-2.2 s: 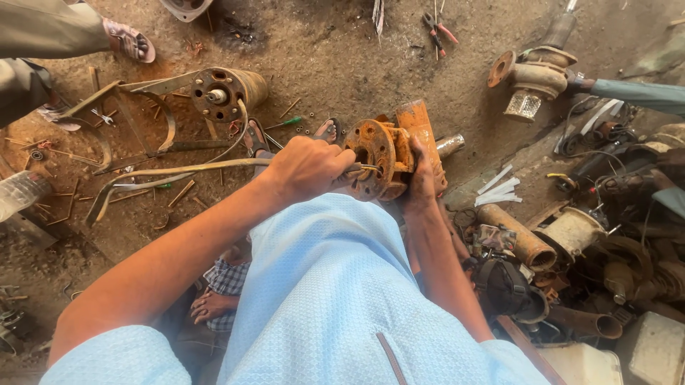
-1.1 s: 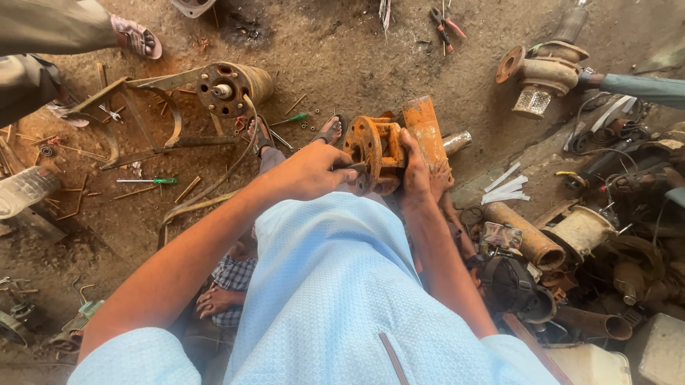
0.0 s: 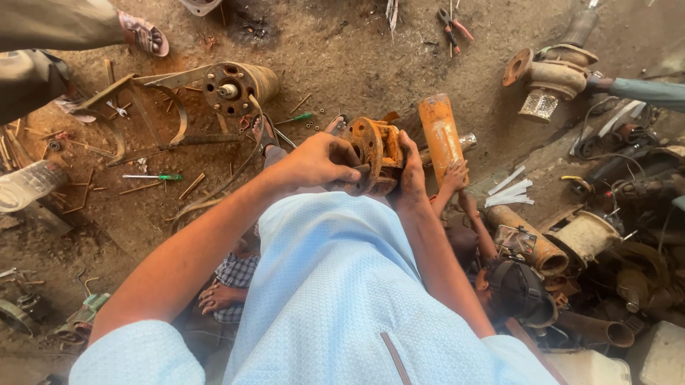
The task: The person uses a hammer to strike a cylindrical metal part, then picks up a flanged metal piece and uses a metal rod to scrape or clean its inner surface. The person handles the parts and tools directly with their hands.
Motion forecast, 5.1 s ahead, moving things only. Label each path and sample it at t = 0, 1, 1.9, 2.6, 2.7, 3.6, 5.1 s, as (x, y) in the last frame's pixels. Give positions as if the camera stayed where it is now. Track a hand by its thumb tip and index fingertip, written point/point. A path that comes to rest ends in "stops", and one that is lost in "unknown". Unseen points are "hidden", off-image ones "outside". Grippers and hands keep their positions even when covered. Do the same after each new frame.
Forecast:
rusty flanged pump housing: (375, 154) (376, 141) (370, 132) (355, 142) (356, 138) (351, 130) (309, 204)
long flat grey cable: (193, 206) (195, 165) (199, 187) (190, 194) (200, 201) (189, 166) (327, 257)
left hand: (357, 177)/(357, 171) (357, 157)/(358, 140) (343, 147)/(350, 137) (329, 165)/(332, 168) (331, 160)/(331, 160) (359, 140)/(333, 97) (317, 204)/(304, 183)
right hand: (407, 130)/(381, 129) (397, 113)/(379, 116) (389, 103)/(367, 114) (366, 119)/(359, 136) (372, 120)/(359, 133) (360, 145)/(356, 133) (358, 271)/(361, 271)

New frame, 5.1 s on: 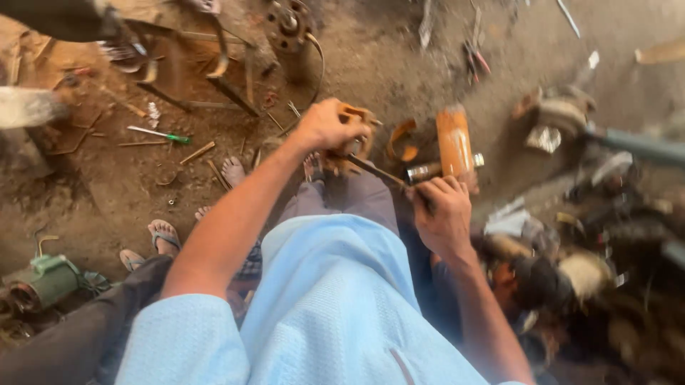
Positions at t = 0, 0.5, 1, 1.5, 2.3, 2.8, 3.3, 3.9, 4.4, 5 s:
rusty flanged pump housing: (351, 137) (417, 181) (449, 190) (429, 179) (494, 190) (448, 188) (436, 202) (423, 191) (412, 175) (405, 161)
long flat grey cable: (375, 171) (442, 229) (375, 190) (450, 233) (435, 149) (443, 221) (427, 179) (420, 187) (384, 170) (361, 160)
left hand: (364, 132)/(349, 118) (425, 181)/(408, 157) (457, 198)/(435, 175) (440, 187)/(432, 167) (505, 211)/(490, 178) (462, 177)/(445, 162) (416, 148)/(415, 136) (404, 165)/(387, 163) (367, 167)/(361, 162) (414, 216)/(382, 166)
right hand: (406, 190)/(410, 191) (486, 256)/(483, 257) (446, 238)/(456, 228) (473, 259)/(473, 263) (471, 254)/(474, 253) (458, 246)/(458, 250) (519, 241)/(507, 250) (524, 255)/(517, 265) (456, 211)/(461, 209) (471, 198)/(462, 209)

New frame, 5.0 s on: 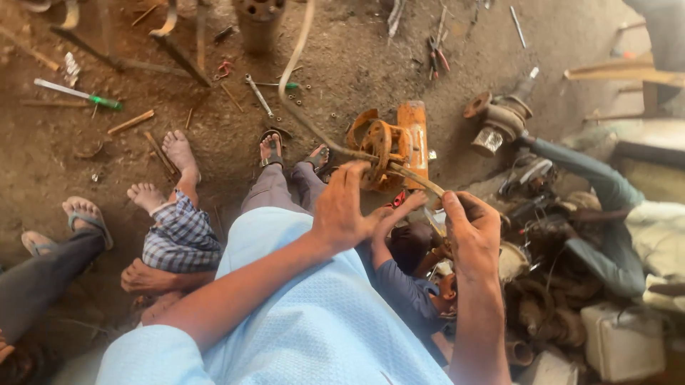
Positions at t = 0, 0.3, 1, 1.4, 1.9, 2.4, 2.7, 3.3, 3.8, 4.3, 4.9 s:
rusty flanged pump housing: (383, 153) (366, 141) (327, 136) (366, 136) (366, 117) (366, 115) (378, 116) (363, 109) (349, 79) (341, 82) (368, 20)
long flat grey cable: (337, 148) (320, 140) (380, 178) (379, 170) (380, 151) (376, 138) (378, 139) (378, 143) (382, 150) (386, 118) (406, 25)
left hand: (387, 209)/(357, 156) (385, 174)/(346, 134) (335, 168)/(308, 136) (367, 170)/(347, 133) (373, 154)/(343, 115) (371, 141)/(345, 109) (372, 144)/(375, 111) (367, 134)/(349, 100) (368, 107)/(345, 84) (352, 104)/(329, 85) (384, 45)/(357, 37)
right hand: (446, 195)/(435, 206) (417, 185)/(406, 192) (474, 229)/(470, 232) (395, 183)/(406, 180) (409, 164)/(417, 169) (407, 152)/(409, 157) (401, 154)/(406, 155) (415, 166)/(414, 169) (423, 174)/(422, 176) (456, 142)/(460, 146) (429, 40)/(434, 58)

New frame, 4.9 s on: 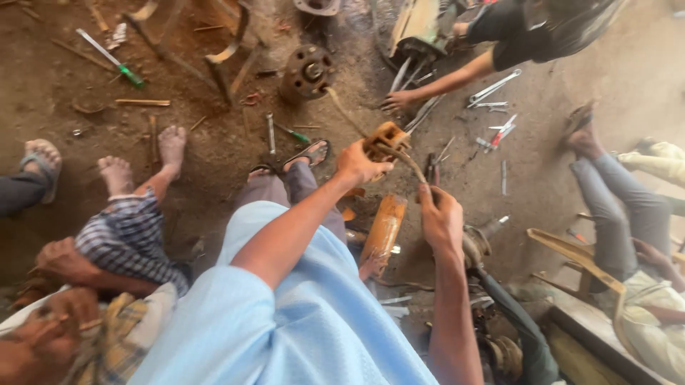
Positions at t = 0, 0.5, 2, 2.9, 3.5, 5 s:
rusty flanged pump housing: (386, 142) (397, 156) (373, 193) (356, 241) (362, 313) (368, 329)
long flat grey cable: (412, 166) (432, 165) (394, 229) (331, 201) (349, 240) (344, 269)
left hand: (390, 167)/(372, 147) (409, 168)/(389, 163) (373, 214)/(360, 195) (345, 261)/(342, 236) (356, 334)/(351, 306) (362, 367)/(359, 334)
right hand: (424, 187)/(423, 199) (456, 181)/(453, 190) (409, 270)/(417, 281) (356, 303)/(346, 315) (377, 362)/(374, 365) (358, 337)/(361, 315)

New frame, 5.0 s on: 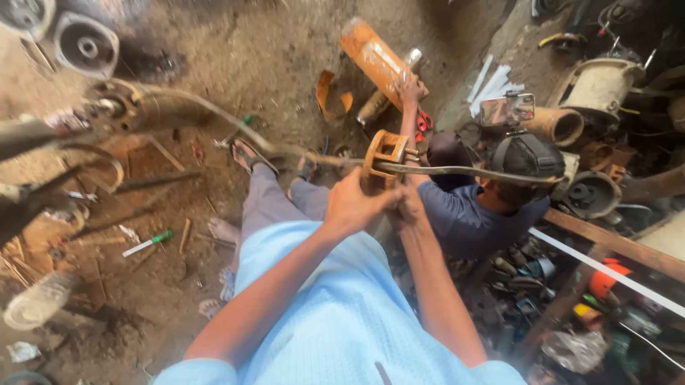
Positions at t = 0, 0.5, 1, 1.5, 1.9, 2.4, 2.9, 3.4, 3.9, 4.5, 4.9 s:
rusty flanged pump housing: (385, 163) (407, 176) (466, 167) (454, 161) (545, 172) outside (667, 240) (657, 240) (597, 212) (582, 188) (547, 187)
long flat grey cable: (316, 157) (347, 173) (336, 172) (250, 209) (194, 187) (186, 184) (184, 190) (191, 203) (187, 202) (177, 204) (172, 194)
left hand: (397, 197)/(376, 178) (347, 185)/(338, 181) (321, 178)/(310, 177) (395, 180)/(394, 187) (341, 174)/(358, 168) (446, 200)/(470, 191) (458, 188)/(439, 219) (472, 239)/(446, 269) (468, 239)/(447, 270) (465, 223)/(450, 254) (436, 227)/(422, 207)
right hand: (394, 175)/(384, 157) (423, 174)/(394, 174) (479, 173)/(448, 163) (466, 158)/(460, 133) (569, 151)/(568, 103) outside outside outside outside outside (650, 162)/(645, 128)

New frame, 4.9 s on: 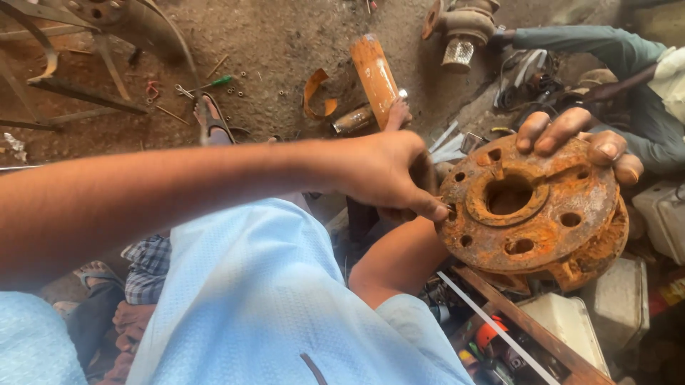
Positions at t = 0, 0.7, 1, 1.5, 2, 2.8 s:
rusty flanged pump housing: (532, 209) (530, 195) (516, 199) (502, 190) (523, 177) (497, 160)
long flat grey cable: (198, 91) (239, 170) (208, 159) (191, 165) (158, 140) (190, 116)
left hand: (444, 213)/(430, 196) (421, 207)/(430, 177) (415, 212)/(397, 198) (411, 187)/(414, 182) (431, 179)/(418, 175) (418, 149)/(371, 142)
right hand: (607, 208)/(621, 178) (597, 196)/(614, 150) (578, 195)/(591, 144) (563, 203)/(574, 145) (591, 176)/(609, 119) (549, 166)/(569, 93)

